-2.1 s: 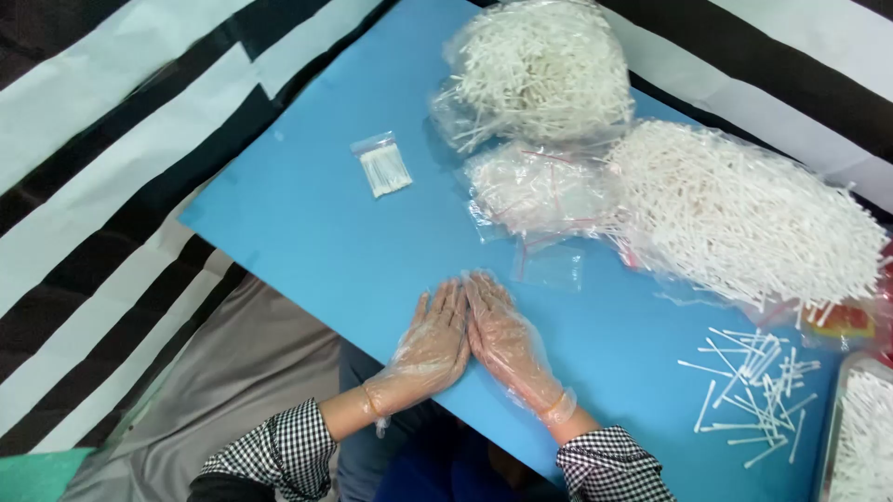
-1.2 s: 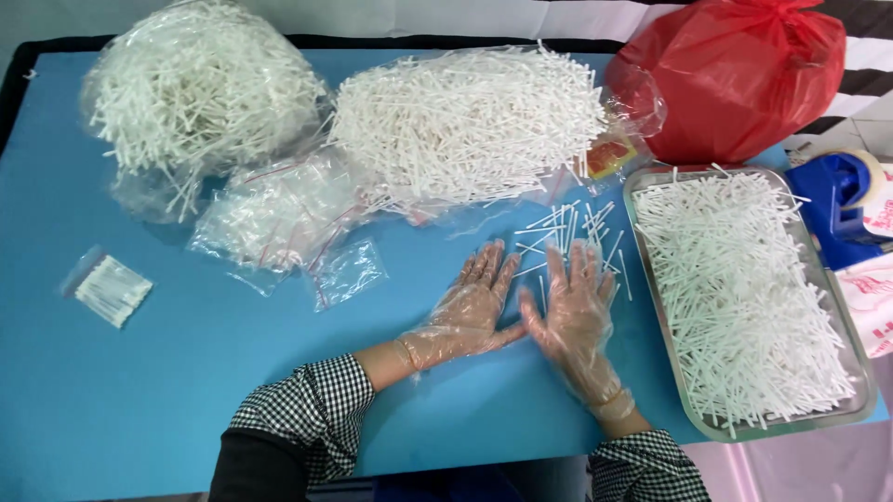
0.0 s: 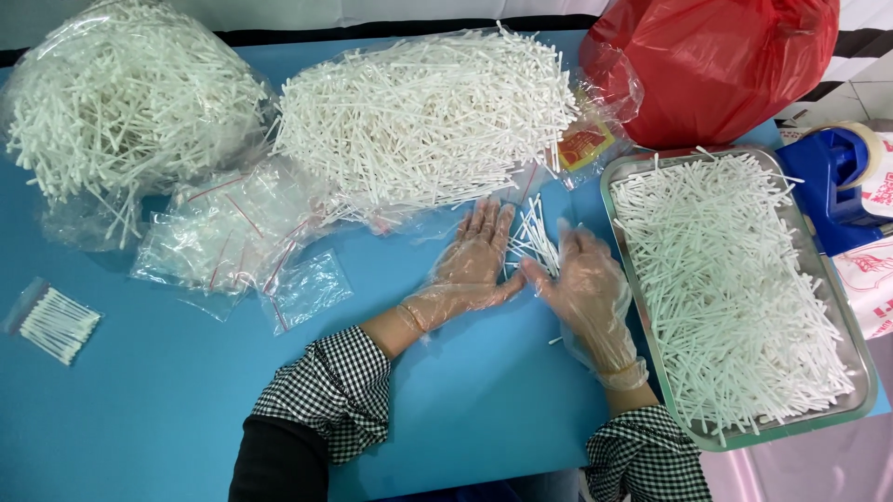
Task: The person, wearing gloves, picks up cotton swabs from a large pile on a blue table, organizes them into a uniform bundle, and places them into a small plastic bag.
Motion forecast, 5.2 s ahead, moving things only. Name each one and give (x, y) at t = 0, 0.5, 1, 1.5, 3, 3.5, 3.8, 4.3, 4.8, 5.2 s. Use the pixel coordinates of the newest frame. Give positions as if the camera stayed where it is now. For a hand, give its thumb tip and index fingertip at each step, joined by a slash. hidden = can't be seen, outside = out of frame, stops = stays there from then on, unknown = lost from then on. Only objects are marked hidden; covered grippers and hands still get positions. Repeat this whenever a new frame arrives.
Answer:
small pile of loose cotton swabs: (536, 243) (536, 240) (521, 243) (515, 248) (501, 275) stops
small bundle of cotton swabs: hidden hidden (513, 230) (482, 218) (507, 243) (509, 240) (518, 253) (506, 284) (468, 291) (438, 296)
left hand: (527, 278)/(509, 208) (521, 273)/(512, 218) (530, 245)/(542, 230) (493, 221)/(512, 224) (514, 245)/(529, 249) (516, 245)/(526, 247) (524, 253)/(525, 271) (516, 278)/(522, 289) (481, 290)/(486, 301) (453, 300)/(466, 300)
right hand: (524, 262)/(560, 231) (542, 264)/(560, 250) (519, 270)/(532, 251) (520, 272)/(532, 260) (546, 261)/(548, 235) (520, 258)/(523, 225) (520, 266)/(522, 240) (502, 291)/(497, 263) (471, 338)/(450, 307) (462, 350)/(474, 251)

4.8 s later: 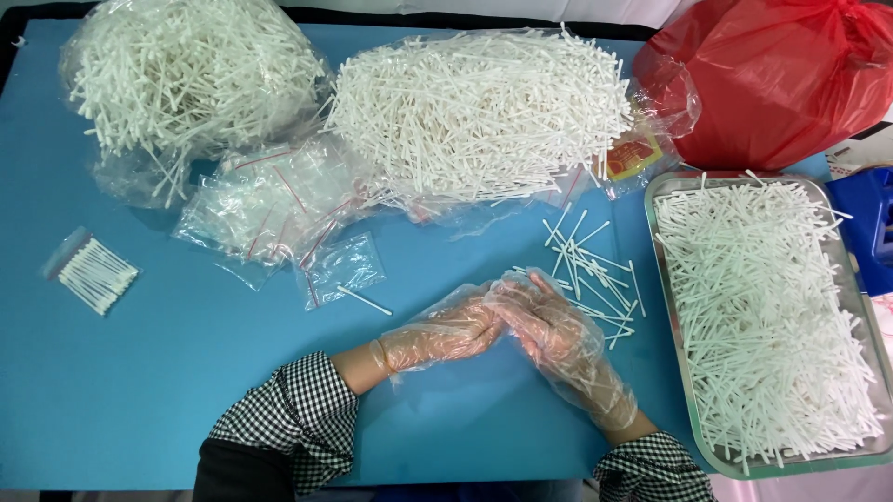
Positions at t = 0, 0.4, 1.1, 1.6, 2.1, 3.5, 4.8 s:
small bundle of cotton swabs: (516, 285) (486, 287) (494, 303) (500, 315) (501, 309) (503, 319) (490, 293)
left hand: (533, 286)/(533, 298) (502, 293)/(512, 294) (506, 317)/(517, 301) (514, 332)/(524, 337) (514, 319)/(525, 328) (505, 324)/(517, 327) (513, 313)/(518, 311)
right hand: (510, 333)/(491, 300) (496, 345)/(521, 247) (498, 319)/(491, 296) (507, 313)/(503, 276) (514, 306)/(510, 272) (506, 318)/(503, 288) (513, 328)/(497, 309)

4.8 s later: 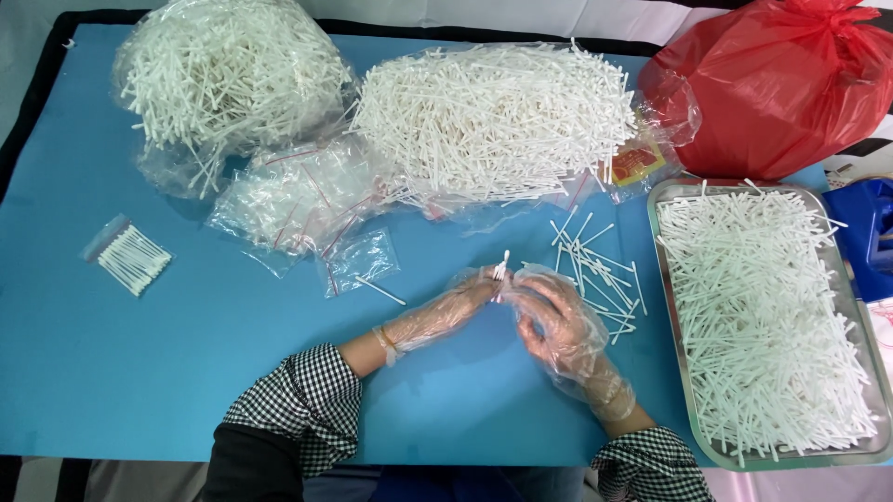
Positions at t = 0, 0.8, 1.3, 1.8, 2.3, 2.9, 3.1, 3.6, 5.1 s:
small pile of loose cotton swabs: (594, 271) (594, 271) (594, 271) (594, 271) (594, 271) (594, 271) (594, 271) (578, 252) (580, 254)
small bundle of cotton swabs: (500, 278) (477, 313) (413, 283) (404, 279) (420, 276) (428, 272) stops
single white cotton swab: (381, 290) (381, 290) (387, 295) (405, 293) (416, 311) (487, 308) (530, 296) hidden hidden
left hand: (520, 298)/(525, 296) (482, 317)/(490, 323) (369, 303)/(368, 293) (380, 305)/(382, 290) (399, 321)/(394, 308) (458, 329)/(460, 317) (491, 318)/(498, 315) (552, 271)/(548, 269) (562, 387)/(557, 340)
right hand: (520, 307)/(506, 289) (471, 314)/(464, 304) (405, 268)/(394, 254) (418, 262)/(396, 245) (419, 308)/(419, 271) (487, 296)/(476, 278) (547, 283)/(552, 253) (555, 285)/(560, 276) (585, 271)/(587, 262)

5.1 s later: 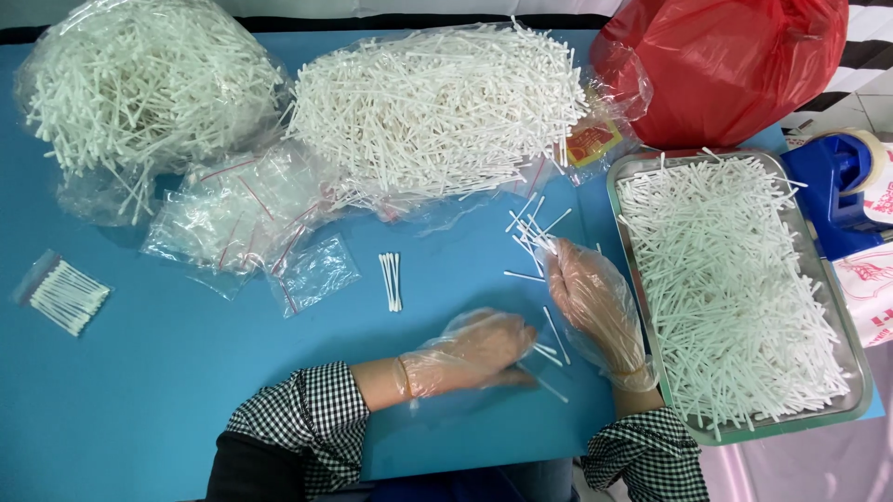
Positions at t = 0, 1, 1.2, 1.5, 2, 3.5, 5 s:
small bundle of cotton swabs: (541, 350) (499, 260) (483, 250) (460, 238) (490, 263) (505, 288) (492, 280)
left hand: (531, 390)/(523, 340) (503, 273)/(521, 262) (509, 248)/(526, 256) (470, 235)/(481, 255) (491, 269)/(493, 284) (503, 290)/(514, 294) (504, 280)/(514, 277)
right hand: (546, 265)/(549, 256) (515, 265)/(514, 264) (494, 291)/(506, 277) (508, 282)/(518, 266) (519, 268)/(534, 239) (510, 279)/(504, 253) (515, 276)/(518, 268)

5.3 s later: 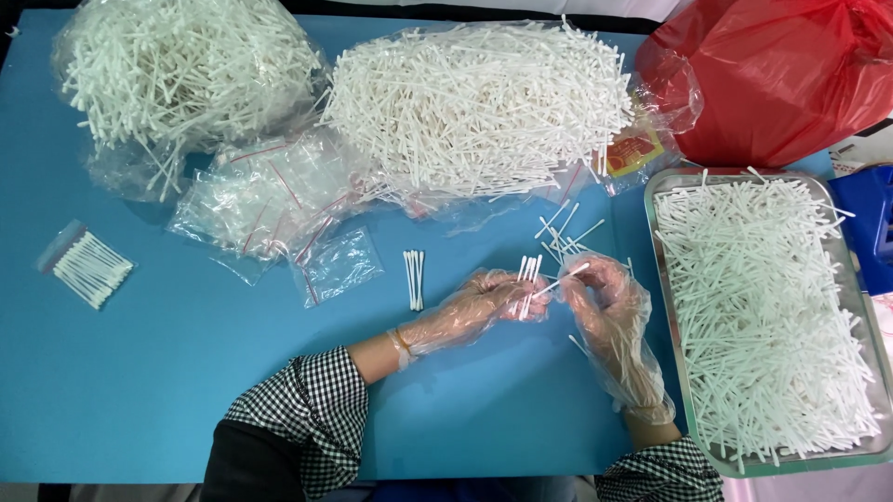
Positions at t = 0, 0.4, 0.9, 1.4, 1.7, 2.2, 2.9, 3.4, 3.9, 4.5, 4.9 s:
small bundle of cotton swabs: (527, 287) (533, 296) (530, 298) (533, 302) (532, 308) (519, 266) (496, 289) (451, 290) (423, 270) (420, 283) (428, 276)
left hand: (538, 286)/(547, 288) (534, 295)/(545, 295) (535, 303)/(549, 307) (542, 306)/(555, 315) (533, 310)/(550, 308) (519, 264)/(526, 272) (511, 312)/(522, 309) (439, 328)/(450, 272) (391, 318)/(399, 280) (405, 330)/(405, 282) (473, 336)/(493, 296)
right hand: (566, 278)/(568, 271) (536, 297)/(543, 269) (540, 297)/(538, 269) (534, 298)/(531, 274) (537, 296)/(540, 281) (520, 312)/(513, 297) (506, 315)/(497, 293) (459, 354)/(426, 341) (416, 328)/(390, 309) (421, 307)/(404, 276) (532, 285)/(533, 249)

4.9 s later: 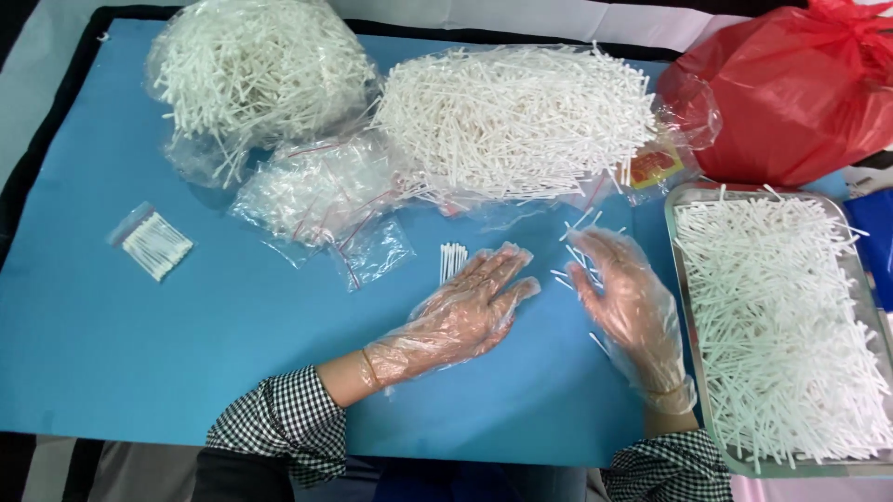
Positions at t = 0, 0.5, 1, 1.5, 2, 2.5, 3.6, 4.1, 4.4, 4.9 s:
small pile of loose cotton swabs: (580, 265) (604, 268) (594, 264) (607, 282) (605, 267) (653, 224) stops
small bundle of cotton swabs: hidden hidden (593, 264) (621, 238) (603, 250) (625, 237) (553, 281) (562, 289) stops
left hand: (509, 318)/(531, 279) (573, 292)/(588, 254) (580, 282)/(582, 243) (587, 267)/(587, 221) (571, 270)/(580, 258) (588, 259)/(570, 208) (555, 292)/(563, 299) (567, 295)/(572, 300) (561, 302)/(570, 296) (562, 304)/(567, 295)
right hand: (566, 273)/(568, 240) (593, 279)/(615, 250) (592, 277)/(602, 267) (621, 257)/(622, 249) (597, 267)/(603, 262) (618, 263)/(622, 258) (551, 286)/(539, 263) (567, 280)/(559, 244) (563, 291)/(558, 248) (554, 291)/(543, 272)

